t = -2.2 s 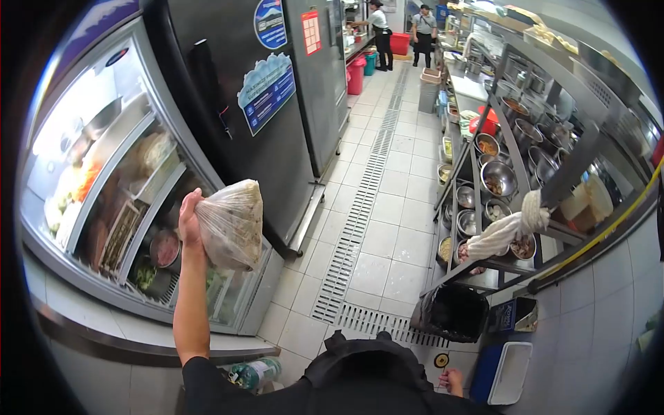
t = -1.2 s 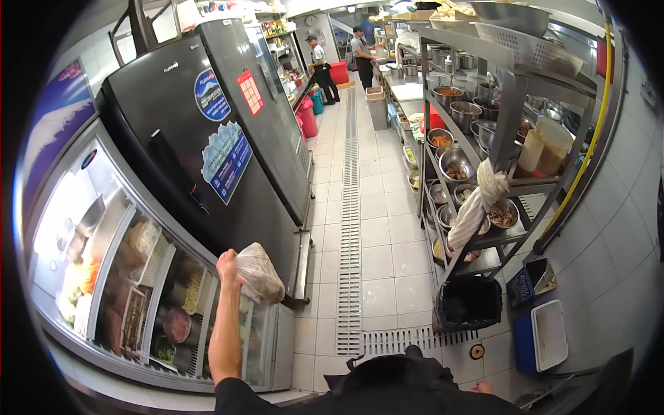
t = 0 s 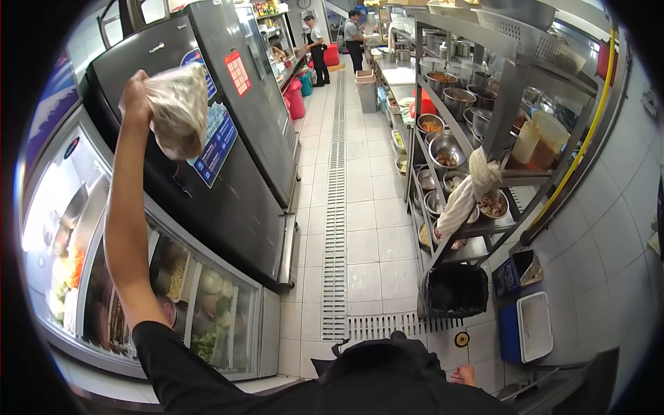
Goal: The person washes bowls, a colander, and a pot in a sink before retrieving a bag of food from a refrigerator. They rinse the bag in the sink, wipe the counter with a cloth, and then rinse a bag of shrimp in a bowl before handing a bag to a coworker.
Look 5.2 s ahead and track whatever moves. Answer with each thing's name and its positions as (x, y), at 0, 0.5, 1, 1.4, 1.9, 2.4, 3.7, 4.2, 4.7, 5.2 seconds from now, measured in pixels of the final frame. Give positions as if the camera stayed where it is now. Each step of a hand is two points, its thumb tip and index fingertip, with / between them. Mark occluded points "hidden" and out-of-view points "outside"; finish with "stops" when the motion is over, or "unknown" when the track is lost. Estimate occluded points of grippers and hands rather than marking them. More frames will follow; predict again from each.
translucent plastic bag of food: (177, 110) (238, 245) (275, 350) (284, 385) (283, 376) (284, 371) (297, 382) (294, 374) (291, 376) (247, 324)
left hand: (145, 74)/(141, 83) (221, 219)/(220, 227) (269, 337)/(266, 338) (277, 374)/(275, 375) (277, 371)/(274, 371) (277, 365)/(275, 365) (294, 384)/(289, 381) (293, 376)/(289, 377) (282, 367)/(279, 370) (230, 335)/(232, 335)
right hand: (458, 365)/(457, 365) (461, 355)/(460, 354) (461, 357)/(460, 357) (464, 329)/(463, 330) (460, 331)/(458, 331) (463, 345)/(461, 345) (462, 338)/(459, 338) (462, 338)/(460, 338) (460, 338)/(458, 339) (453, 333)/(452, 334)

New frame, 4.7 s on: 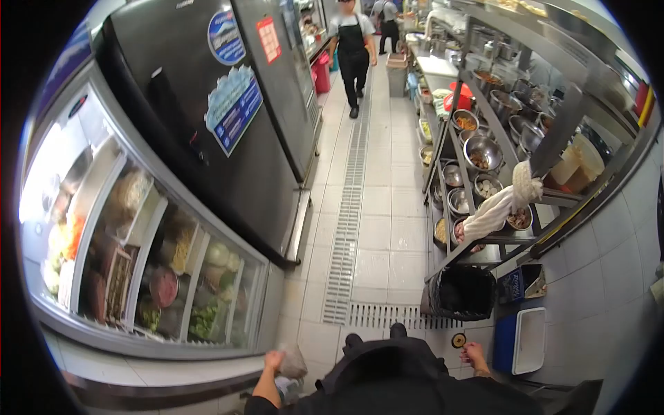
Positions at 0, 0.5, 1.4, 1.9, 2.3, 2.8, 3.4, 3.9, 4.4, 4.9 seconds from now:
translucent plastic bag of food: (292, 361) (255, 307) (268, 293) (251, 269) (242, 263) (230, 264) (218, 270) (212, 265) stops
left hand: (284, 351)/(280, 353) (237, 318)/(239, 318) (251, 290)/(248, 293) (222, 265)/(221, 285) (207, 262)/(208, 285) (176, 278)/(185, 265) (160, 291)/(171, 282) (153, 290)/(168, 277) (151, 292)/(165, 284) (155, 291)/(168, 272)
right hand: (465, 343)/(464, 344) (460, 337)/(458, 337) (459, 349)/(456, 348) (455, 350)/(454, 352) (454, 358)/(454, 358) stops

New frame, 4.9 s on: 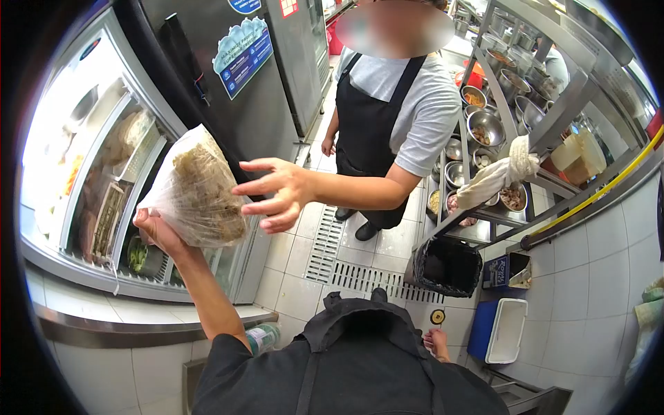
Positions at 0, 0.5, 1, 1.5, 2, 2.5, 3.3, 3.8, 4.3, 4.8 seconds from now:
translucent plastic bag of food: (199, 191) (181, 202) (192, 218) (237, 235) (271, 246) (295, 253) (228, 182) (232, 196) (236, 202) (241, 206)
left hand: (139, 210)/(154, 194) (128, 223)/(143, 197) (164, 232)/(157, 225) (411, 239)/(418, 241) (392, 232)/(394, 234) (287, 233)/(285, 237) (193, 192)/(189, 197) (201, 205)/(194, 214) (207, 200)/(200, 213) (211, 194)/(205, 212)
right hand: (430, 328)/(429, 328) (429, 327)/(428, 327) (435, 309)/(432, 314) (465, 354)/(480, 356) outside (473, 413)/(469, 409) (458, 335)/(456, 335) (445, 343)/(443, 343) (450, 332)/(448, 331) (447, 332)/(444, 333)

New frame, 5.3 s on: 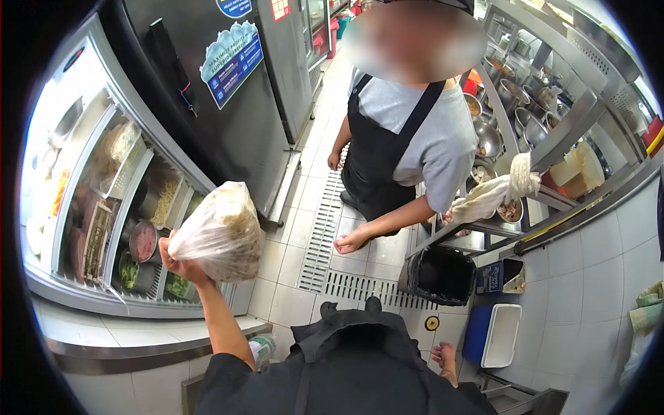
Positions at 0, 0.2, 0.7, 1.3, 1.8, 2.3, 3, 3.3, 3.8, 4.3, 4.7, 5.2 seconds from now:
translucent plastic bag of food: (222, 233) (210, 239) (196, 251) (199, 252) (198, 252) (195, 254) (196, 252) (196, 251) (196, 251) (192, 254) (195, 256) (199, 254)
left hand: (174, 234)/(179, 249) (156, 244)/(168, 234) (148, 268)/(158, 237) (144, 254)/(160, 226) (142, 253)/(166, 223) (142, 258)/(163, 228) (142, 253)/(158, 223) (141, 250)/(159, 220) (139, 252)/(167, 223) (136, 260)/(160, 230) (140, 263)/(157, 235) (143, 256)/(157, 234)

